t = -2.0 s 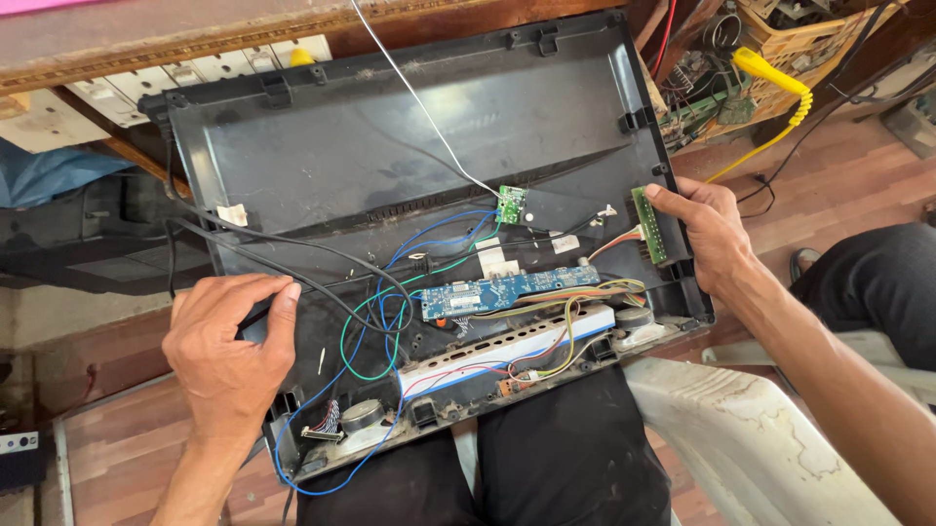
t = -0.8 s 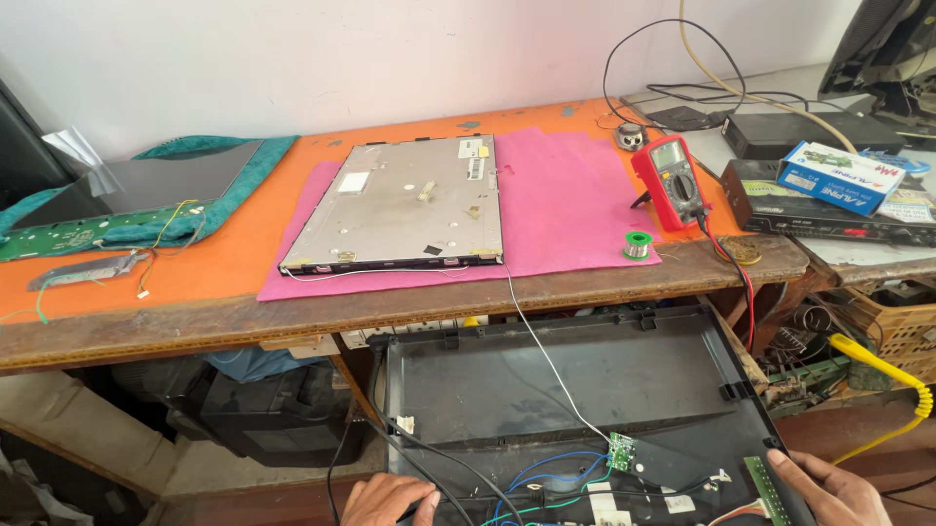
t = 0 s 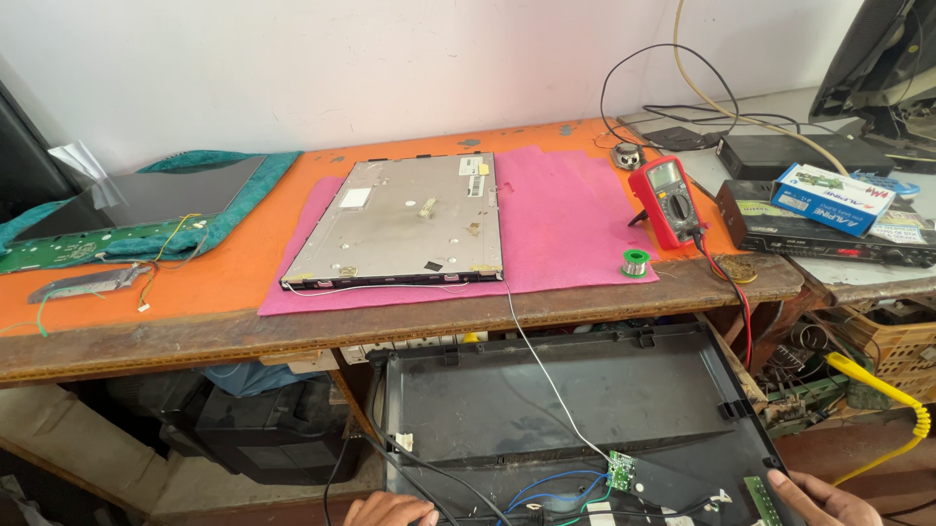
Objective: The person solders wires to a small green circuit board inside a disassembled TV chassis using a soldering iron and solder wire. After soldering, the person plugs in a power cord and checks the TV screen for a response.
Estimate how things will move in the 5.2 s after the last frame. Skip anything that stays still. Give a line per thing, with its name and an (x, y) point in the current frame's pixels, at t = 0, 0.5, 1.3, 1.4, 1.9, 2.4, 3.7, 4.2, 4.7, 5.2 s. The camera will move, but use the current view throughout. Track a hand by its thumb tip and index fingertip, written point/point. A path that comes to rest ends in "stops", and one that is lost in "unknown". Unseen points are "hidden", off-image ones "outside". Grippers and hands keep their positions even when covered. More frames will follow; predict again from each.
black TV chassis with circuit boards: (582, 485) (582, 492) (553, 499) (553, 497) (551, 483) (494, 447) stops
left hand: (433, 513)/(427, 504) (431, 513)/(426, 507) (426, 510)/(420, 505) (426, 509)/(420, 504) (424, 509)/(417, 500) (435, 244)/(453, 237) (444, 212)/(452, 198) (417, 208)/(431, 198) (430, 207)/(450, 205) (425, 206)/(455, 234)
right hand: (777, 475)/(775, 473) (777, 481)/(775, 471) (775, 469)/(763, 471) (777, 470)/(765, 471) (788, 414)/(796, 395) (509, 221)/(487, 245) (490, 202)/(462, 206) (508, 189)/(483, 200) (474, 205)/(457, 210) (488, 213)/(466, 241)

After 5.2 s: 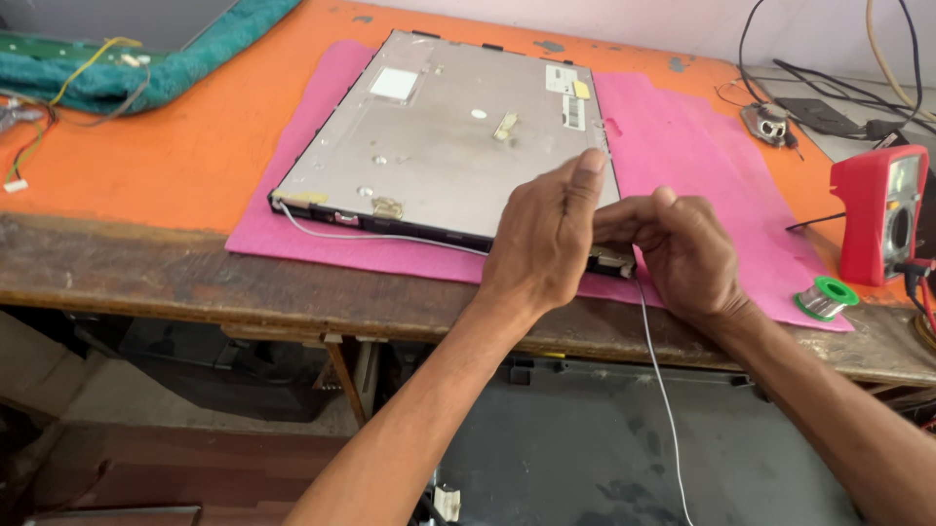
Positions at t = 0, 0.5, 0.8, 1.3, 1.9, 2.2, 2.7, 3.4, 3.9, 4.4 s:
left hand: (593, 154)/(588, 208) (612, 164)/(596, 253) (608, 163)/(598, 250) (604, 153)/(601, 237) (562, 280)/(541, 211) (389, 383)/(381, 264) (364, 354)/(376, 269) (359, 362)/(376, 270) stops
right hand: (667, 189)/(593, 220) (673, 191)/(624, 223) (679, 193)/(630, 218) (662, 199)/(616, 215) (603, 244)/(575, 234) (625, 229)/(573, 234) (631, 222)/(571, 233) stops

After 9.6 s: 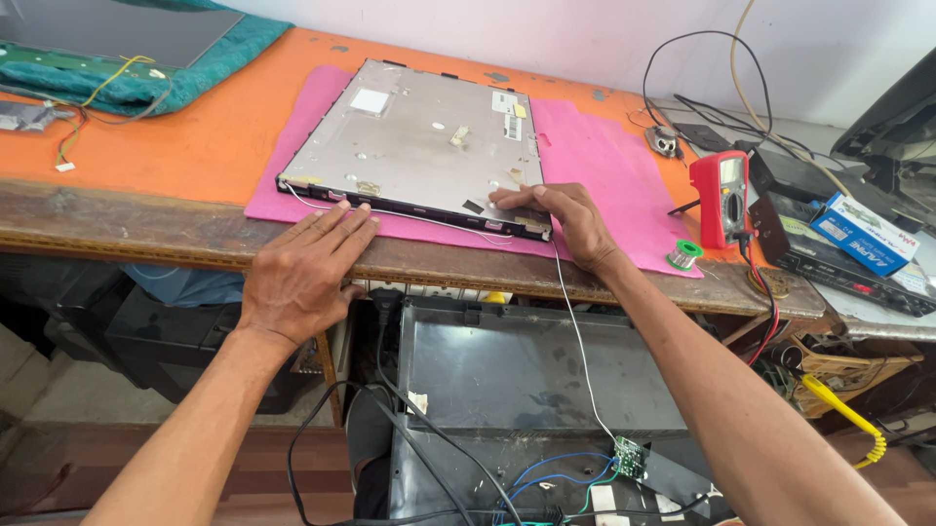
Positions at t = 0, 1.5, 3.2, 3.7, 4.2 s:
left hand: (354, 286)/(372, 219) (353, 284)/(371, 222) (347, 271)/(371, 223) (334, 279)/(333, 259) (349, 259)/(375, 215)
right hand: (538, 190)/(503, 205) (557, 170)/(533, 169) (561, 161)/(521, 160) unknown

